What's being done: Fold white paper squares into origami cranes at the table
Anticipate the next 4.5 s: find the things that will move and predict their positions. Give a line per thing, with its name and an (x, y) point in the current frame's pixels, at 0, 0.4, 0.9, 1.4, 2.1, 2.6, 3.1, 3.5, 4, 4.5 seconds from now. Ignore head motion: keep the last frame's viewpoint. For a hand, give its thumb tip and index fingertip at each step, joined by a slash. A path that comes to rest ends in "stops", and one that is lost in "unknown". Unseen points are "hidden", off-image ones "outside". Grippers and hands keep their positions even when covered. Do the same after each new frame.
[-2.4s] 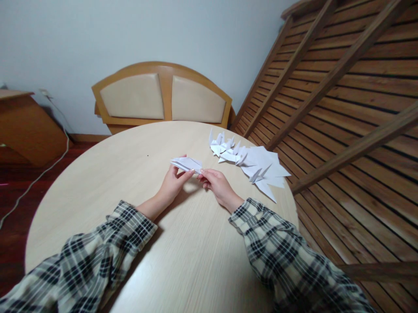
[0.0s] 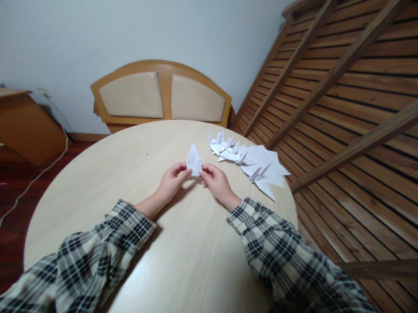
white origami crane: (194, 163) (195, 163) (197, 176) (198, 178) (197, 175) (197, 174) (196, 161) (193, 166) (190, 167) (194, 171)
left hand: (192, 171)/(193, 168) (194, 173)/(194, 172) (191, 174)/(194, 174) (191, 175)/(194, 175) (191, 175)/(195, 166) (189, 175)/(191, 172) (192, 173)/(188, 176) (193, 173)/(193, 185) (194, 173)/(193, 188) (197, 177)/(197, 187)
right hand: (199, 171)/(197, 172) (198, 172)/(196, 172) (201, 175)/(200, 173) (202, 175)/(194, 165) (205, 174)/(195, 165) (203, 173)/(200, 168) (200, 171)/(203, 175) (198, 172)/(200, 179) (196, 175)/(199, 182) (200, 169)/(200, 168)

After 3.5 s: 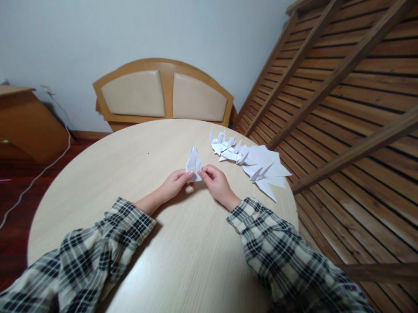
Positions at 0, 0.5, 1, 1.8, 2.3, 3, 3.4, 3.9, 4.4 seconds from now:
white origami crane: (194, 165) (191, 166) (195, 170) (196, 173) (195, 173) (194, 176) (196, 180) stops
left hand: (194, 172)/(194, 184) (194, 172)/(193, 187) (198, 176)/(198, 186) (201, 179)/(197, 187) (199, 177)/(199, 184) (200, 178)/(200, 184) (200, 178)/(202, 187) (201, 178)/(199, 189) (201, 181)/(199, 191)
right hand: (198, 171)/(201, 178) (197, 174)/(200, 181) (201, 168)/(201, 167) (201, 166)/(201, 169) (198, 168)/(198, 167) (201, 166)/(199, 165) (204, 164)/(202, 167) (199, 168)/(200, 171) (203, 165)/(200, 170)

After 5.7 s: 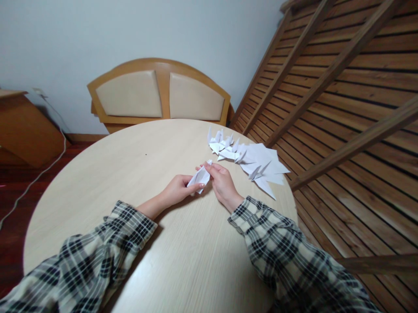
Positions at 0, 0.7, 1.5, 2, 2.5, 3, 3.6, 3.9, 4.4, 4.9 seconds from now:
white origami crane: (200, 177) (200, 174) (198, 170) (197, 166) (196, 164) (197, 165) (198, 165) (197, 164) (193, 161) (193, 166)
left hand: (204, 186)/(200, 193) (204, 185)/(199, 197) (204, 184)/(198, 197) (200, 177)/(197, 193) (197, 174)/(200, 186) (198, 176)/(200, 189) (197, 175)/(200, 189) (196, 173)/(199, 188) (194, 172)/(192, 184) (194, 174)/(192, 181)
right hand: (204, 162)/(201, 167) (199, 166)/(194, 171) (200, 166)/(197, 178) (198, 167)/(198, 179) (201, 168)/(205, 160) (203, 167)/(203, 162) (205, 167)/(204, 166) (206, 168)/(204, 166) (197, 177)/(193, 170) (198, 178)/(186, 176)

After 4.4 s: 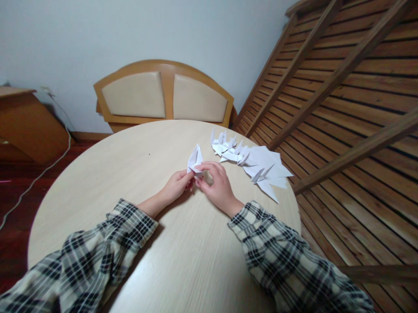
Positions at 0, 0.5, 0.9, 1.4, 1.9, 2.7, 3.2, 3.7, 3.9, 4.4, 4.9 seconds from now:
white origami crane: (195, 162) (195, 166) (194, 167) (193, 167) (192, 166) (197, 171) stops
left hand: (196, 173)/(194, 185) (196, 174)/(194, 181) (195, 174)/(197, 177) (187, 172)/(199, 173) (194, 168)/(200, 171) (198, 171)/(198, 181) (199, 172)/(200, 180) (199, 173)/(195, 183) stops
right hand: (199, 177)/(195, 171) (200, 179)/(188, 176) (199, 179)/(188, 178) (201, 179)/(188, 178) (200, 183)/(186, 182) (200, 169)/(202, 179) (201, 169)/(206, 179) (202, 169)/(208, 180) (202, 169)/(207, 180) (204, 167)/(205, 178) (198, 171)/(198, 174)

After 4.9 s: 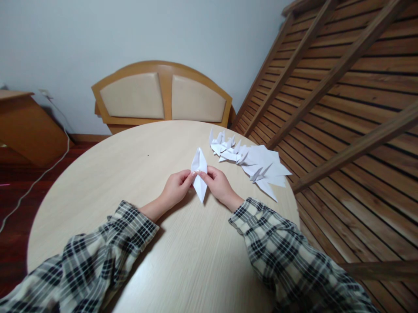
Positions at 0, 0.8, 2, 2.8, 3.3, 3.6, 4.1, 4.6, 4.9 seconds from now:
white origami crane: (199, 173) (196, 170) (198, 168) (198, 169) (194, 168) stops
left hand: (197, 174)/(194, 185) (194, 170)/(190, 172) (198, 177)/(200, 174) (197, 175)/(200, 174) (193, 174)/(197, 172) (193, 173)/(196, 170) (191, 173)/(195, 171) stops
right hand: (198, 172)/(197, 175) (195, 175)/(199, 174) (203, 171)/(205, 164) (206, 170)/(204, 168) (204, 174)/(198, 175) (202, 176)/(195, 177) (198, 180)/(191, 178) (199, 183)/(190, 181) (206, 172)/(201, 164)

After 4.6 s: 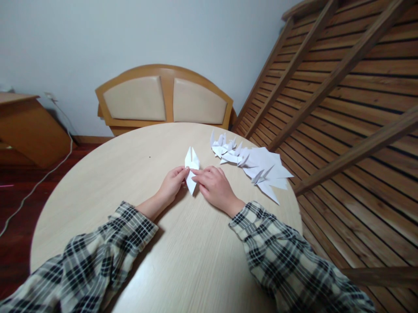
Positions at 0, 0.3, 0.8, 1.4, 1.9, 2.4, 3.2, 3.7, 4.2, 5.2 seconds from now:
white origami crane: (191, 169) (193, 170) (198, 173) (199, 174) (199, 174) (197, 172) (199, 174) (205, 189) (207, 199) (208, 198)
left hand: (192, 170)/(192, 173) (192, 171)/(194, 175) (196, 175)/(197, 179) (197, 176)/(196, 181) (197, 174)/(194, 180) (193, 171)/(190, 180) (196, 173)/(192, 182) (203, 182)/(197, 190) (196, 175)/(197, 175) (196, 179)/(192, 176)
right hand: (200, 184)/(191, 182) (206, 174)/(201, 166) (199, 173)/(200, 179) (199, 173)/(197, 177) (199, 172)/(197, 175) (204, 169)/(205, 180) (205, 167)/(207, 179) (205, 166)/(206, 172) (195, 177)/(193, 183) (195, 178)/(195, 183)

